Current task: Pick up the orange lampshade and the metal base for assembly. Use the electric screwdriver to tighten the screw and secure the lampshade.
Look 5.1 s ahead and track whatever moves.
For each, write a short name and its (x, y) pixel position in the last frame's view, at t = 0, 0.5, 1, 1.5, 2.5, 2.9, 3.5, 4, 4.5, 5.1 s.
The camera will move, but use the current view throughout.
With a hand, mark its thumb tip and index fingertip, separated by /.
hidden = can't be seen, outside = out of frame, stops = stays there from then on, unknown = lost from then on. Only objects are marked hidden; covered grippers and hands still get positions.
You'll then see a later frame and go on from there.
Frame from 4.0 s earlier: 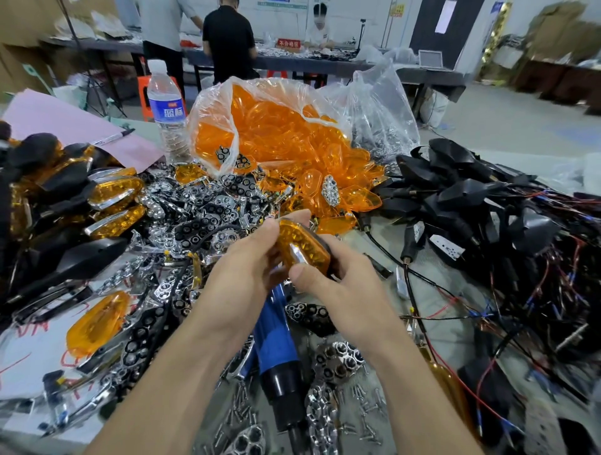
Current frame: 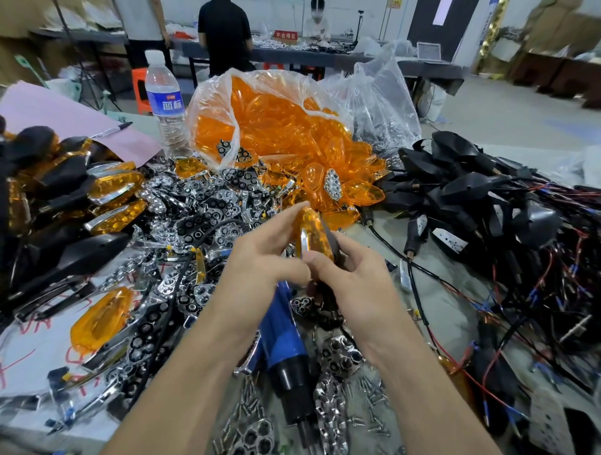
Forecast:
turn signal lamp with orange lens, black housing and cable: (316, 239) (308, 245) (319, 264) (315, 260) (282, 219) (254, 220) (220, 222) (238, 233) (277, 232) (290, 244)
small silver screw: hidden hidden hidden hidden hidden hidden hidden hidden (312, 253) (310, 230)
left hand: (314, 251)/(329, 214) (306, 221)/(310, 217) (306, 226)/(326, 238) (299, 224)/(316, 223) (278, 218)/(290, 203) unknown
right hand: (301, 255)/(298, 251) (299, 267)/(295, 259) (320, 253)/(307, 274) (307, 256)/(296, 256) (308, 278)/(296, 274) (319, 274)/(316, 287) (310, 324)/(319, 326) (315, 281)/(309, 291) (313, 260)/(309, 251) (311, 232)/(309, 230)

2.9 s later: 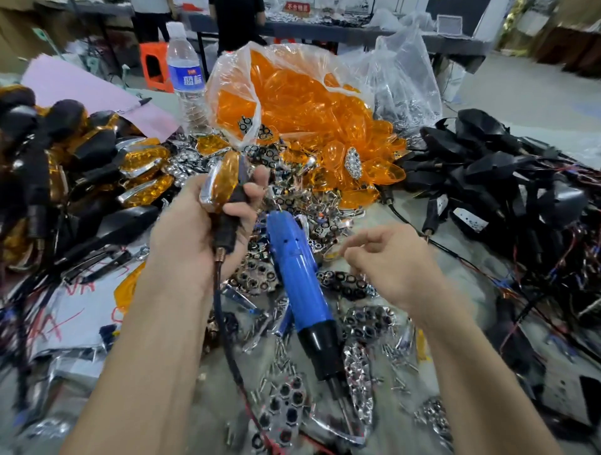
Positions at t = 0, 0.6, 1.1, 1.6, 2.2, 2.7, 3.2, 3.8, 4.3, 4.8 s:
turn signal lamp with orange lens, black housing and cable: (284, 195) (249, 197) (268, 208) (307, 207) (318, 219) (319, 220) (320, 219) (275, 196) (221, 186) (206, 204)
blue electric screwdriver: (308, 302) (308, 302) (308, 302) (308, 302) (308, 302) (308, 302) (308, 302) (307, 300) (311, 256) (383, 131)
small silver screw: hidden hidden hidden (340, 227) (340, 205) (337, 205) (338, 209) hidden hidden hidden
right hand: (344, 249)/(341, 261) (334, 296)/(342, 299) (339, 256)/(333, 266) (340, 235)/(338, 225) (340, 207)/(340, 204) (340, 209)/(340, 208) (339, 210)/(343, 212) (295, 268)/(335, 284) (287, 263)/(313, 235) (331, 161)/(365, 129)

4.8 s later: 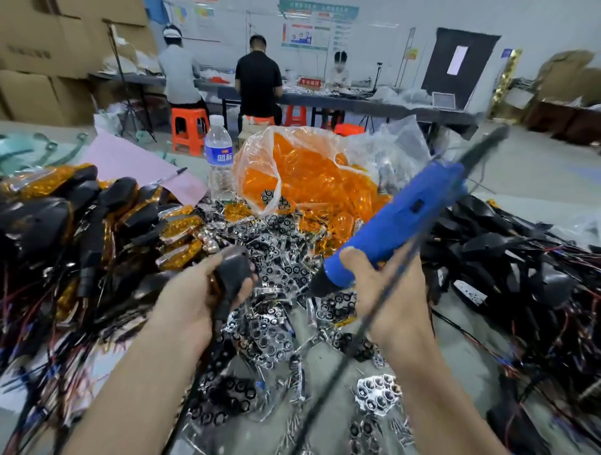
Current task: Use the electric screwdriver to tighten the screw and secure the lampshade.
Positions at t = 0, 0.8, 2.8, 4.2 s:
turn signal lamp with orange lens, black housing and cable: (232, 271) (269, 304) (250, 293) (291, 310)
blue electric screwdriver: (387, 231) (410, 286) (372, 306) (359, 330)
left hand: (229, 256)/(249, 260) (258, 287)/(276, 276) (254, 293)/(261, 279) (285, 290)/(290, 280)
right hand: (344, 247)/(372, 222) (378, 280)/(397, 264) (361, 280)/(357, 291) (275, 326)/(274, 295)

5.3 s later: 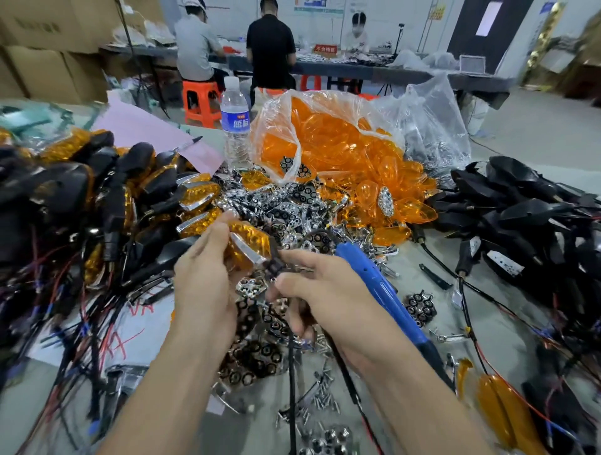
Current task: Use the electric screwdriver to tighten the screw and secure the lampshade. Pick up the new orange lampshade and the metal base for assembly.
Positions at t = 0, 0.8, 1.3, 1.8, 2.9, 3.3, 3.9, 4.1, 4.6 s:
turn signal lamp with orange lens, black housing and cable: (251, 247) (180, 220) stops
orange lampshade: hidden hidden hidden hidden (343, 248) (354, 263) (348, 291) (347, 276) (348, 292)
chrome metal trim strip: hidden hidden hidden hidden hidden (374, 253) (362, 279) (361, 278) (358, 298)
left hand: (225, 222)/(239, 217) (153, 236)/(149, 206) (265, 258)/(278, 232) (294, 248)/(301, 225) (341, 253)/(332, 223) (357, 274)/(355, 246) (365, 255)/(382, 262) (378, 265)/(388, 256) (369, 281)/(378, 259)
right hand: (276, 282)/(269, 258) (252, 247)/(234, 227) (299, 273)/(291, 261) (340, 230)/(320, 215) (411, 244)/(395, 240) (382, 258)/(380, 261) (356, 265)/(361, 262) (371, 281)/(361, 257) (355, 304)/(355, 266)

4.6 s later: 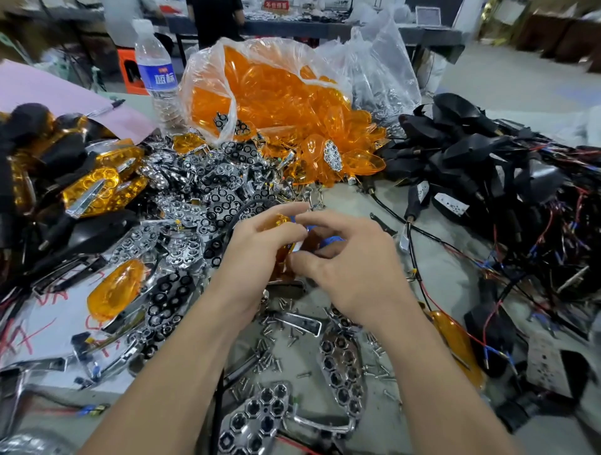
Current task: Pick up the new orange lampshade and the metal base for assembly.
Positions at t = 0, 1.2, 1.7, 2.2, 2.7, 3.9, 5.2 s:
orange lampshade: (285, 247) (258, 238) (272, 241) (282, 225) (279, 247) (292, 244) (264, 246)
chrome metal trim strip: (295, 251) (282, 232) (294, 228) (317, 229) (304, 242) (300, 229) (283, 230)
left hand: (304, 232)/(315, 208) (231, 193)/(278, 210) (255, 196)/(287, 233) (284, 247)/(295, 223) (290, 266)/(301, 251) (284, 248)/(297, 214) (262, 212)/(284, 194)
right hand: (292, 258)/(288, 217) (269, 247)/(268, 209) (283, 241)/(282, 211) (301, 233)/(299, 215) (296, 246)/(288, 228) (301, 235)/(299, 216) (274, 244)/(274, 212)

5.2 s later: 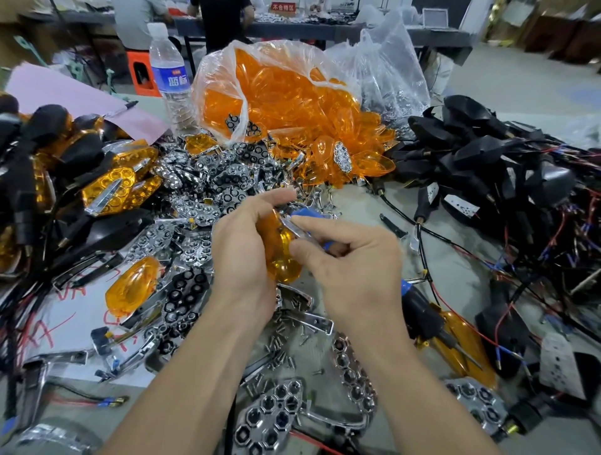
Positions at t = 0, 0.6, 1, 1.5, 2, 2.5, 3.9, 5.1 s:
orange lampshade: (279, 247) (276, 250) (276, 250) (277, 249) (287, 255) (289, 260) (282, 264) (298, 243)
chrome metal trim strip: (299, 231) (286, 234) (285, 234) (295, 237) (294, 236) (292, 237) (291, 241) (314, 228)
left hand: (277, 213)/(299, 196) (261, 208)/(277, 183) (261, 202)/(281, 177) (264, 208)/(283, 187) (277, 211)/(298, 190) (270, 207)/(296, 188) (278, 215)/(306, 201) (285, 225)/(295, 226)
right hand: (289, 244)/(291, 213) (274, 244)/(274, 211) (282, 242)/(273, 224) (288, 256)/(283, 231) (298, 236)/(304, 246) (294, 237)/(307, 251) (292, 249)/(302, 258) (316, 227)/(316, 239)

